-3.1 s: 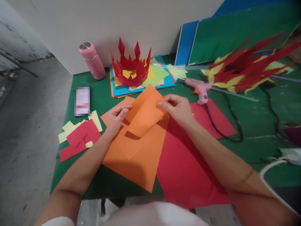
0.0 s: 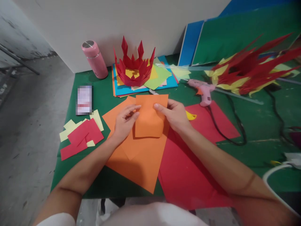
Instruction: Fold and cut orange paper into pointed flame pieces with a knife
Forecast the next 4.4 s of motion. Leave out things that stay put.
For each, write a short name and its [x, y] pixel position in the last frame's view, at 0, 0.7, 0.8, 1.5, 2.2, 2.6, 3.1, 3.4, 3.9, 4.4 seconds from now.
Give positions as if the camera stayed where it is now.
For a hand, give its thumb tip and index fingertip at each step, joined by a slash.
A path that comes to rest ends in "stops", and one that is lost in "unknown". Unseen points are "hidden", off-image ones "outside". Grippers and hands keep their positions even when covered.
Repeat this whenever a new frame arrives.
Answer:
orange paper piece: [150, 116] [143, 112] [141, 114] [139, 116] [140, 115] [141, 116] [141, 116] [140, 116] [136, 111] [138, 114]
yellow utility knife: [188, 115] [188, 115] [188, 115] [188, 115] [188, 115] [188, 115] [188, 115] [188, 115] [173, 106] [173, 105]
left hand: [140, 112]/[140, 107] [133, 108]/[133, 103] [131, 109]/[132, 104] [130, 112]/[132, 107] [129, 115]/[133, 108] [129, 115]/[133, 108] [129, 115]/[133, 109] [129, 115]/[133, 108] [122, 109]/[127, 104] [125, 117]/[125, 121]
right hand: [153, 104]/[154, 102] [149, 109]/[150, 101] [149, 111]/[152, 96] [143, 121]/[136, 118] [147, 127]/[144, 132] [150, 108]/[145, 113] [150, 103]/[146, 106] [152, 120]/[143, 116] [167, 108]/[166, 98] [173, 108]/[168, 97]

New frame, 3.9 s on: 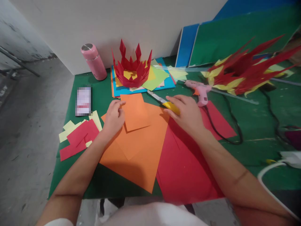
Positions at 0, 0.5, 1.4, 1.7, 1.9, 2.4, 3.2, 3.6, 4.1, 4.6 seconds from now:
orange paper piece: [135, 112] [137, 115] [139, 116] [140, 121] [141, 121] stops
yellow utility knife: [170, 106] [171, 105] [172, 120] [172, 122] [171, 122] [173, 122] [174, 118] [169, 116] [161, 111] [151, 108]
left hand: [121, 109]/[126, 105] [123, 117]/[124, 121] [129, 118]/[123, 120] [133, 121]/[128, 120] [140, 118]/[142, 115] [147, 127]/[148, 116] [148, 128]/[145, 113] stops
right hand: [165, 108]/[164, 99] [171, 108]/[166, 98] [176, 121]/[166, 119] [173, 124]/[164, 122] [170, 125]/[162, 120] [172, 125]/[163, 121] [174, 120]/[168, 119] [170, 117]/[163, 116] [161, 112]/[154, 111] [151, 108]/[145, 107]

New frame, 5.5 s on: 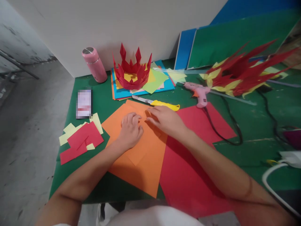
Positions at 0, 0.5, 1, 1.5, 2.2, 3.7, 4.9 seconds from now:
orange paper piece: [143, 123] [144, 123] [144, 121] [159, 98] [170, 94] stops
orange paper piece: [137, 150] [137, 150] [137, 150] [137, 150] [139, 134] [143, 131] [143, 116]
left hand: [139, 125]/[141, 119] [141, 126]/[143, 118] [151, 131]/[142, 115] [143, 123]/[133, 108] [142, 125]/[132, 112] [123, 109]/[128, 110] [136, 111]/[130, 110]
right hand: [147, 117]/[144, 112] [150, 119]/[148, 106] [149, 123]/[148, 107] [171, 101]/[171, 93] [176, 98]/[173, 97] [153, 128]/[146, 127] [144, 118]/[143, 111]

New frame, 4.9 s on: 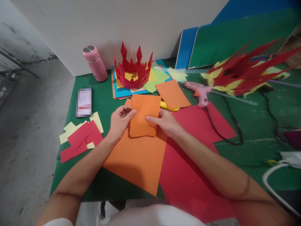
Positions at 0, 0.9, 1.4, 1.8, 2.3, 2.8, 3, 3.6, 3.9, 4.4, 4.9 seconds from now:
orange paper piece: [144, 116] [142, 116] [136, 120] stops
left hand: [136, 110]/[131, 109] [133, 111]/[134, 111] [128, 114]/[131, 114] [128, 114]/[131, 114] [127, 115]/[130, 115] [127, 116]/[129, 114] [128, 117]/[130, 114] [128, 117]/[129, 111] [128, 115]/[129, 110] [128, 118]/[130, 111] [128, 119]/[130, 111]
right hand: [145, 117]/[144, 110] [144, 116]/[148, 102] [140, 125]/[132, 122] [140, 126]/[133, 121] [140, 127]/[132, 122] [140, 127]/[132, 123] [140, 127]/[132, 123] [141, 127]/[132, 122] [141, 127]/[132, 124] stops

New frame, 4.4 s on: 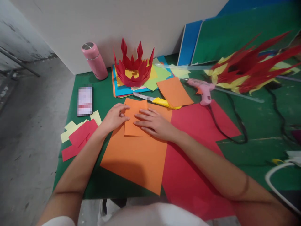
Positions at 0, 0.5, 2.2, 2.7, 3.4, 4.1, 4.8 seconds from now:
orange paper piece: [136, 117] [136, 118] [136, 118] [137, 118] [129, 118] stops
yellow utility knife: [157, 100] [157, 100] [157, 100] [157, 101] [168, 120] [172, 122] [160, 127]
left hand: [129, 117]/[131, 109] [128, 118]/[130, 110] [141, 124]/[137, 111] [145, 126]/[149, 119] [130, 111]/[134, 107] [129, 110]/[134, 107] [139, 116]/[134, 108]

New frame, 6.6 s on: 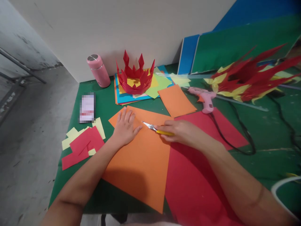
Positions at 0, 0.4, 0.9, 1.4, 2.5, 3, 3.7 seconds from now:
orange paper piece: [131, 126] [131, 125] [131, 125] [131, 125] [152, 102] [162, 94] [162, 94]
yellow utility knife: [161, 132] [156, 128] [146, 118] [147, 115] [138, 110] [150, 113] [164, 102]
left hand: [142, 125]/[136, 114] [142, 125]/[132, 108] [143, 127]/[131, 107] [138, 122]/[130, 106] [123, 113]/[117, 105] [130, 119]/[122, 107] [136, 122]/[131, 107]
right hand: [163, 132]/[155, 129] [157, 129]/[150, 125] [146, 119]/[139, 114] [147, 116]/[141, 111] [165, 102]/[164, 93] [153, 113]/[152, 104] [163, 105]/[159, 100]

